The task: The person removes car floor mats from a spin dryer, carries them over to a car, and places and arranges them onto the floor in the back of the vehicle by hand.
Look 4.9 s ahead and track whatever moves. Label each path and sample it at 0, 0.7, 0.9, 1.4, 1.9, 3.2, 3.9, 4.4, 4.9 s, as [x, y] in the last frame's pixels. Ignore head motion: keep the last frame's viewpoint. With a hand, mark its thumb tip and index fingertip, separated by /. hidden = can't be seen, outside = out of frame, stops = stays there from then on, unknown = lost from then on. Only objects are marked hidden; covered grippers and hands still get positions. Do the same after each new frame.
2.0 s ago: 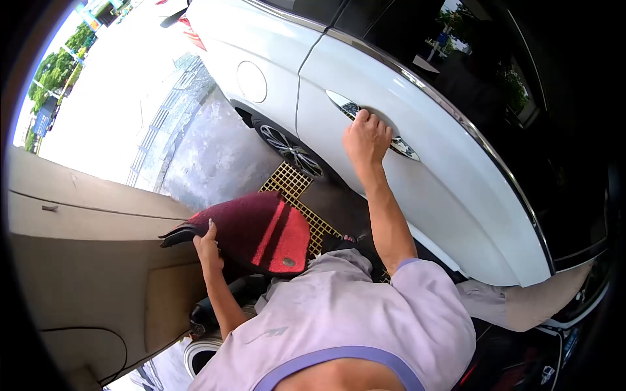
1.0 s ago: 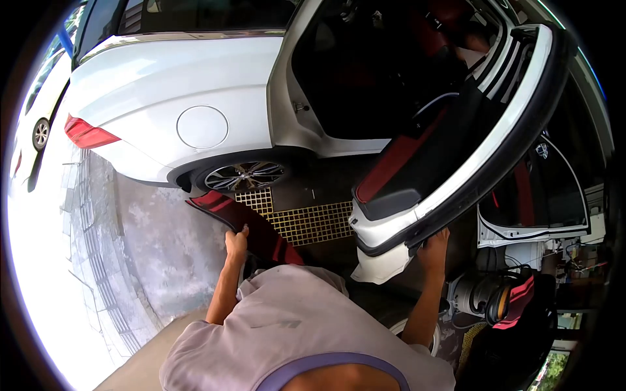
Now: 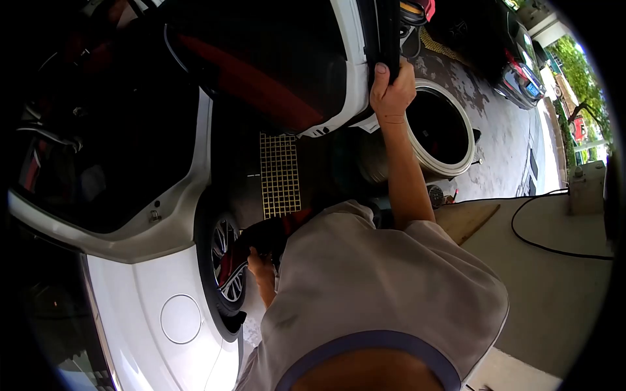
white rear car door: [289, 64] [297, 59] [294, 54] [312, 58] [233, 29] stops
red striped floor mat: [264, 238] [260, 234] [253, 233] [221, 215] [209, 176] [164, 81] [164, 74] [124, 99] [147, 118]
red striped floor mat: [262, 241] [258, 237] [251, 237] [223, 220] [210, 181] [204, 187] [187, 165] [204, 149] [197, 141]
left hand: [251, 245]/[257, 241] [259, 247]/[247, 244] [255, 241]/[247, 241] [245, 222]/[244, 219] [237, 189]/[240, 201] [213, 193]/[214, 189] [207, 164]/[210, 165] [205, 150]/[208, 154] [196, 149]/[199, 152]
right hand: [374, 61]/[391, 57] [408, 38]/[416, 35] [408, 33]/[420, 30] [370, 54]/[409, 50] [244, 214]/[247, 178] [160, 57]/[165, 55] [142, 64]/[141, 60] [127, 94]/[124, 93] [149, 128]/[151, 125]

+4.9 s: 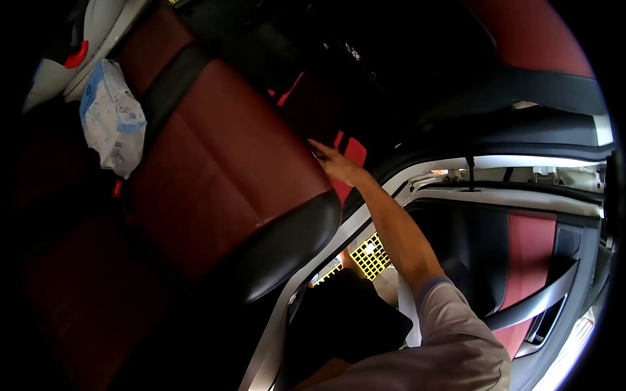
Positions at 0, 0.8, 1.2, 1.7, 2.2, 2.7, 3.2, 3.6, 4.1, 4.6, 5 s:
red striped floor mat: [321, 127] [303, 135] [307, 133] [316, 116] [325, 126] [320, 111] [299, 93] stops
red striped floor mat: [347, 318] [380, 271] [386, 262] [384, 258] [383, 266] [376, 263] [374, 255] [373, 244] [298, 22] outside outside
left hand: [342, 349]/[339, 347] [366, 297]/[363, 299] [371, 295]/[366, 298] [371, 278]/[367, 280] [375, 283]/[370, 286] [371, 287]/[365, 286] [388, 268]/[375, 285] [388, 198]/[393, 216] outside [149, 4]/[154, 3] [140, 12]/[142, 11]
right hand: [306, 159]/[310, 140] [328, 112]/[339, 120] [345, 110]/[350, 120] [366, 86]/[377, 89] [362, 91]/[380, 95] [319, 148]/[321, 130] [382, 195]/[384, 174] [383, 270]/[402, 218] [341, 13]/[335, 15] outside outside

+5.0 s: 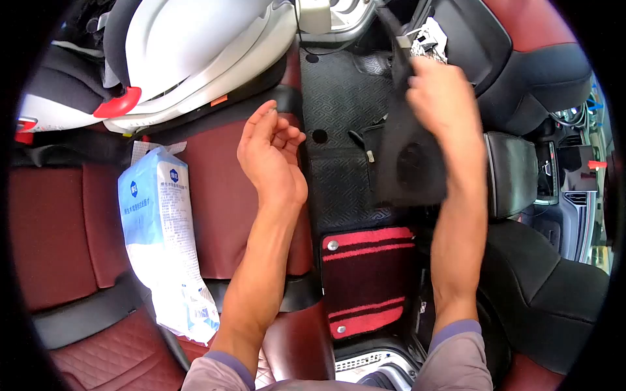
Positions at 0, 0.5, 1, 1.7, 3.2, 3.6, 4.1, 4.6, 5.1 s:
red striped floor mat: [409, 127] [353, 124] [368, 64] [347, 74] [347, 74] [343, 94] [336, 92] [349, 100] [351, 97]
black and silver hand pump: [368, 137] [368, 137] [368, 137] [391, 110] [372, 237] stops
left hand: [269, 111]/[273, 102] [272, 119]/[278, 112] [306, 128]/[306, 119] [341, 171]/[342, 156] [362, 190]/[359, 175] [360, 191]/[358, 175] [360, 198]/[360, 182] [356, 197]/[364, 182] [355, 203]/[363, 184]
right hand: [414, 82]/[415, 79] [379, 85]/[384, 85] [363, 32]/[364, 26] [366, 125]/[387, 130] [371, 179]/[387, 171] [377, 118]/[385, 114] [346, 120]/[337, 110] [391, 127]/[391, 130] [393, 112]/[397, 109]

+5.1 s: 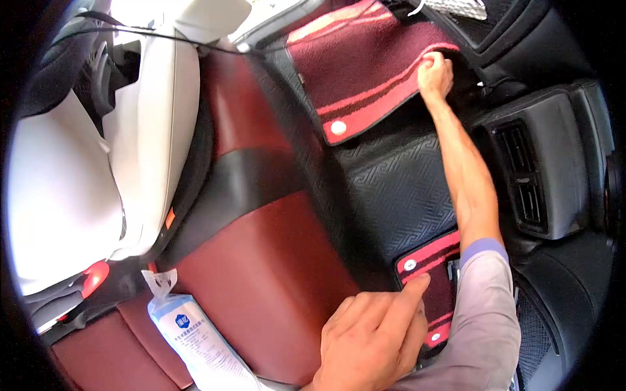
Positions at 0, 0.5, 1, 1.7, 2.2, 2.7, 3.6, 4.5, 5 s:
red striped floor mat: [364, 68] [372, 69] [372, 69] [365, 62] [365, 79] [362, 79] [389, 72] [357, 76] [353, 81]
left hand: [415, 311]/[425, 284] [431, 308]/[434, 277] [427, 307]/[424, 278] [431, 317]/[422, 300] [437, 331]/[429, 316] [439, 333]/[436, 306] [440, 324]/[425, 284] [433, 332]/[425, 292] [441, 343]/[437, 300]
right hand: [427, 66]/[429, 59] [378, 76]/[384, 57] [317, 106]/[320, 86] [329, 116]/[329, 112] [355, 149]/[353, 140] [343, 120]/[337, 104] [357, 76]/[363, 81] [306, 105]/[304, 92] [309, 123]/[315, 102]

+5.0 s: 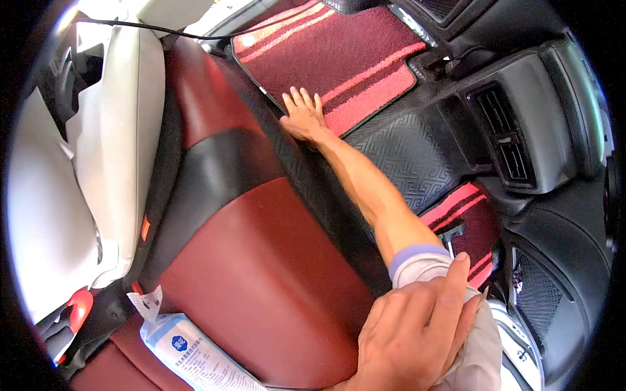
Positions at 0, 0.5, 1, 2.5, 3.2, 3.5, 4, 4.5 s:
black and silver hand pump: [452, 244] [452, 244] [452, 244] [393, 74] [391, 71] [384, 72] [377, 40] [377, 40]
left hand: [470, 302]/[460, 257] [463, 286]/[444, 246] [434, 293]/[419, 262] [446, 302]/[424, 272] [460, 298]/[437, 260] [463, 307]/[444, 264] [457, 306]/[434, 259] [464, 291]/[433, 261]
right hand: [282, 116]/[286, 94] [355, 74]/[370, 56] [386, 259]/[386, 245] [385, 45]/[390, 55] [376, 93]/[393, 82] [374, 68]/[384, 73] [366, 147]/[376, 126] [430, 371]/[433, 342]

